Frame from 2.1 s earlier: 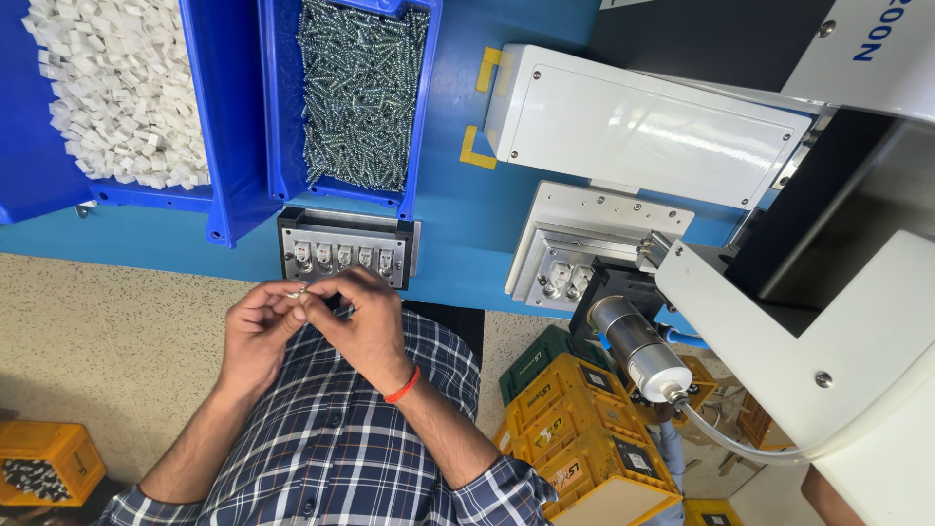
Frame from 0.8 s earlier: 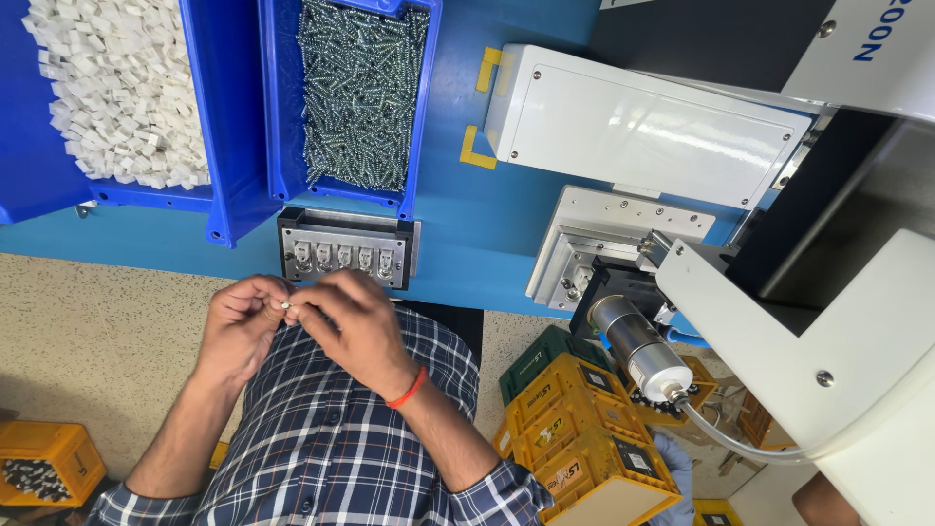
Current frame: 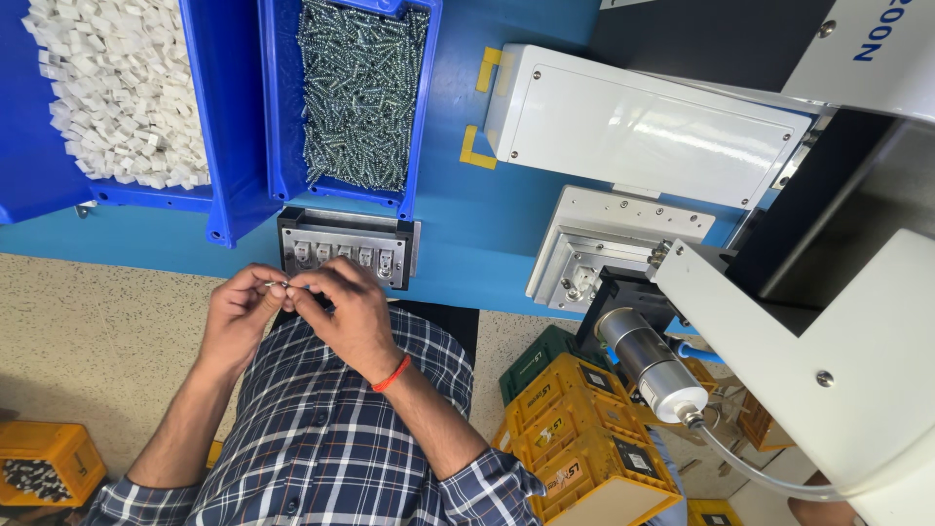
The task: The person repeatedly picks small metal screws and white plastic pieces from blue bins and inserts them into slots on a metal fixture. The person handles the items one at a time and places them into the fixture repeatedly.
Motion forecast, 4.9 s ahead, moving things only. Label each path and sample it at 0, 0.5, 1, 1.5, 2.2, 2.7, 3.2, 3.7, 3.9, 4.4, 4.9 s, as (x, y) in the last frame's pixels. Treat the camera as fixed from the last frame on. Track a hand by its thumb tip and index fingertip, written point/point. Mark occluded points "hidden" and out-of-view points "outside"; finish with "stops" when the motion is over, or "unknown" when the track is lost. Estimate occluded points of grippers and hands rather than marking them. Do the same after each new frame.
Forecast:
bunch of metal screws: (273, 285) (244, 277) (278, 293) (269, 277) (259, 288) (252, 296) (215, 283) hidden hidden hidden hidden
handful of white plastic pieces: hidden hidden hidden hidden hidden hidden hidden hidden hidden (153, 102) (116, 111)
left hand: (282, 285)/(290, 279) (240, 276)/(255, 278) (289, 295)/(301, 297) (270, 278)/(284, 281) (273, 203)/(256, 193) (269, 299)/(262, 295) (225, 287)/(236, 273) (237, 247)/(165, 205) (212, 125)/(161, 64) (105, 68)/(134, 51) (102, 92)/(117, 96)
right hand: (292, 297)/(295, 285) (331, 273)/(327, 260) (297, 300)/(289, 293) (281, 284)/(277, 260) (305, 287)/(307, 272) (273, 307)/(270, 289) (308, 275)/(306, 263) (309, 297)/(307, 281) (337, 327)/(346, 310) (356, 334)/(362, 321) (315, 348)/(330, 327)

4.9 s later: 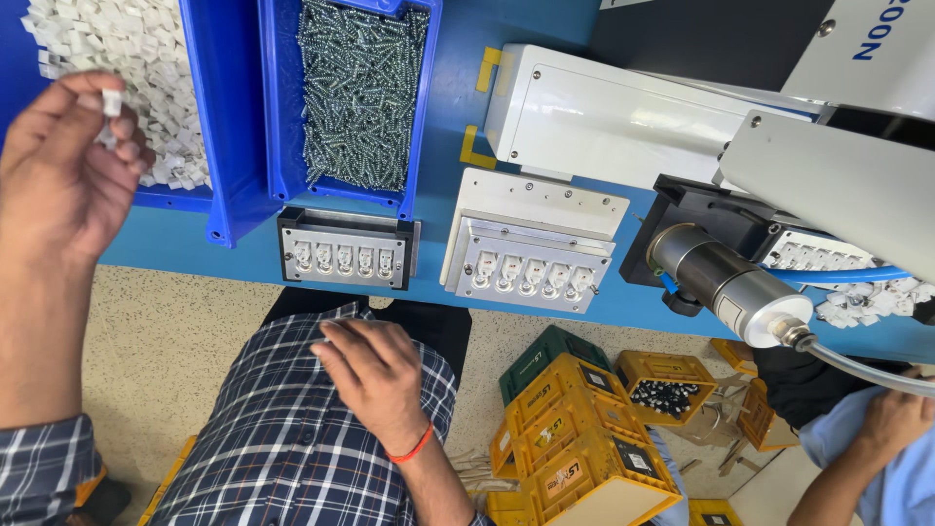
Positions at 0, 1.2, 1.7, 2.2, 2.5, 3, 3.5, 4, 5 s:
handful of white plastic pieces: (112, 114) (285, 317) (268, 313) (285, 307) (288, 307) (303, 303) (286, 295) (283, 303) (299, 308)
left hand: (99, 95)/(113, 99) (281, 309)/(303, 312) (268, 317)/(278, 300) (275, 311)/(287, 295) (281, 311)/(292, 296) (320, 313)/(324, 301) (289, 295)/(307, 284) (281, 293)/(300, 286) (296, 295)/(318, 282)
right hand: (310, 349)/(325, 328) (391, 288)/(389, 277) (388, 271)/(389, 259) (386, 271)/(388, 262) (384, 267)/(387, 259) (335, 320)/(335, 299) (367, 272)/(364, 261) (365, 260)/(365, 251) (318, 296)/(317, 286)

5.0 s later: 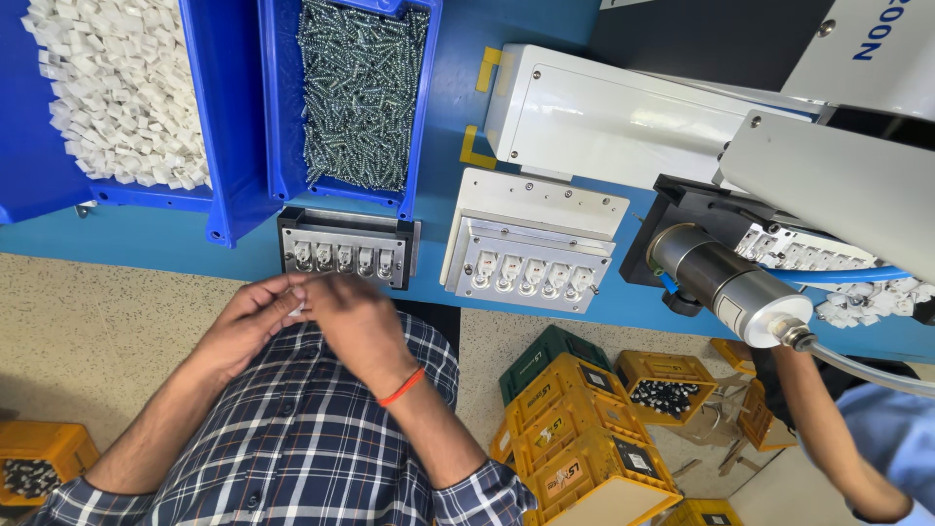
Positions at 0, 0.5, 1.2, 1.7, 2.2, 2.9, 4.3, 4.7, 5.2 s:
handful of white plastic pieces: (297, 305) (263, 277) (274, 295) (260, 277) (258, 276) (269, 290) hidden hidden hidden
small white plastic block: hidden hidden hidden hidden hidden hidden hidden (250, 265) (269, 274)
left hand: (294, 292)/(316, 279) (255, 273)/(277, 272) (275, 292)/(289, 269) (251, 275)/(270, 269) (246, 277)/(259, 271) (253, 283)/(263, 273) (290, 276)/(282, 245) (258, 288)/(251, 252) (329, 273)/(326, 249)
right hand: (316, 293)/(314, 283) (341, 262)/(339, 252) (285, 301)/(282, 283) (320, 259)/(317, 251) (321, 254)/(317, 254) (284, 284)/(271, 271) (306, 259)/(303, 246) (322, 274)/(325, 261) (357, 277)/(361, 254)

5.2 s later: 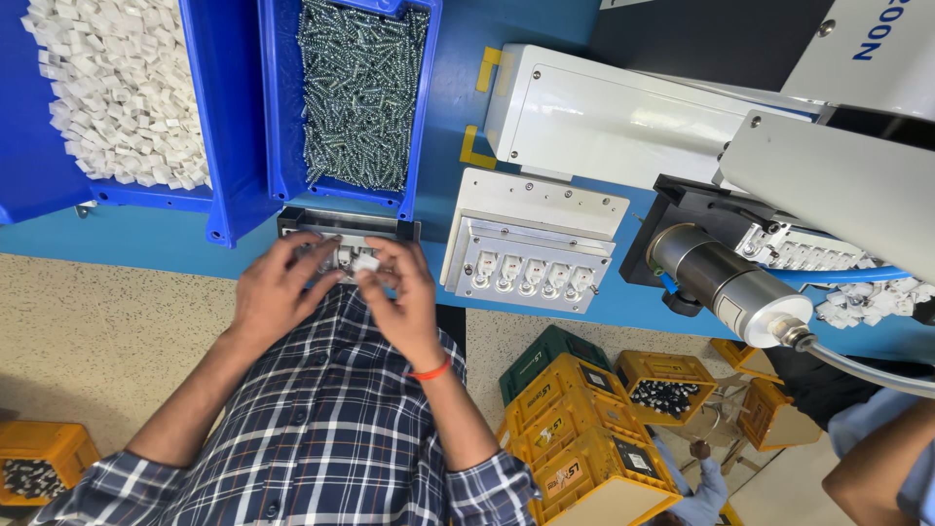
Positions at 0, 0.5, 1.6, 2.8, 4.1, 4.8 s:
metal five-slot fixture plate: (343, 256) (343, 256) (343, 256) (585, 298) (539, 272) (547, 266)
metal five-slot fixture plate: (532, 270) (532, 270) (532, 270) (824, 254) (843, 256) (843, 256)
metal five-slot fixture plate: (801, 248) (801, 248) (801, 248) hidden (357, 259) (361, 252)
small white plastic block: (271, 274) (290, 282) (16, 225) hidden hidden hidden
left hand: (331, 272)/(327, 248) (273, 269)/(293, 270) outside/(10, 198) (560, 306)/(572, 281) (358, 277)/(369, 228) (403, 315)/(402, 298)
right hand: (359, 276)/(363, 253) (366, 280)/(368, 261) (301, 271)/(287, 229) (722, 267)/(740, 247) (522, 317)/(534, 242) (788, 185)/(803, 180)

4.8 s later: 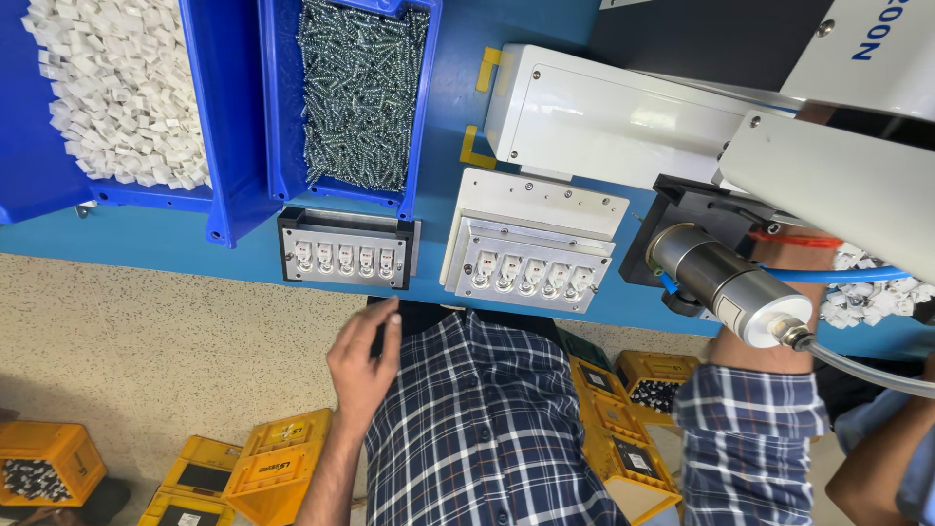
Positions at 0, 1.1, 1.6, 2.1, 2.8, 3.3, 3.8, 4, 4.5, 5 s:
bunch of metal screws: hidden (331, 153) (326, 187) (323, 255) (323, 318) (314, 316) (284, 303) (282, 301) (301, 310) (305, 297)
left hand: (396, 314)/(395, 297) (319, 145)/(336, 126) (333, 193)/(352, 185) (321, 246)/(346, 225) (325, 329)/(344, 301) (332, 334)/(339, 311) (298, 310)/(304, 287) (295, 309)/(300, 285) (311, 324)/(323, 304) (313, 307)/(328, 287)
right hand: (783, 184)/(798, 179) (555, 338)/(557, 328) (410, 346)/(411, 334) (349, 347)/(366, 325) (343, 344)/(348, 331) (349, 334)/(357, 323) (385, 275)/(388, 267) (386, 272)/(383, 259) (330, 340)/(324, 331) (348, 312)/(350, 299)

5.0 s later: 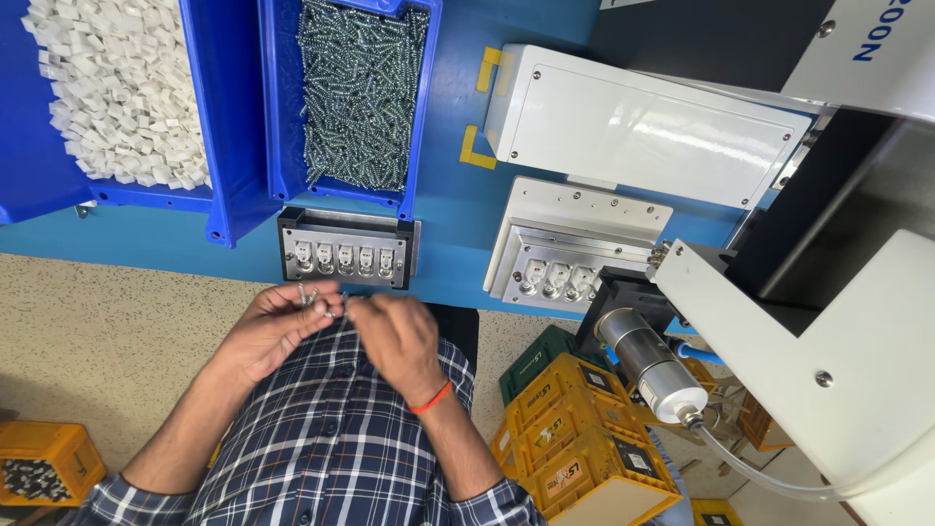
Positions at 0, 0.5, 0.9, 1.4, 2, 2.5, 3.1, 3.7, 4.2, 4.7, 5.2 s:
bunch of metal screws: (308, 298) (287, 293) (292, 289) (301, 290) (281, 289) (290, 300) (263, 288) (268, 301) (256, 301) (248, 310) hidden
left hand: (316, 308)/(331, 288) (301, 300)/(309, 277) (307, 297)/(315, 273) (313, 299)/(323, 275) (286, 293)/(304, 284) (297, 308)/(305, 301) (269, 296)/(282, 290) (287, 309)/(290, 298) (242, 315)/(268, 294) (255, 312)/(255, 297) (212, 144)/(178, 84)
right hand: (352, 314)/(355, 301) (375, 274)/(373, 262) (374, 274)/(373, 267) (330, 312)/(333, 302) (351, 276)/(350, 263) (307, 320)/(306, 306) (323, 282)/(326, 273) (282, 306)/(289, 290) (281, 297)/(282, 286) (307, 268)/(302, 255) (333, 323)/(334, 305)

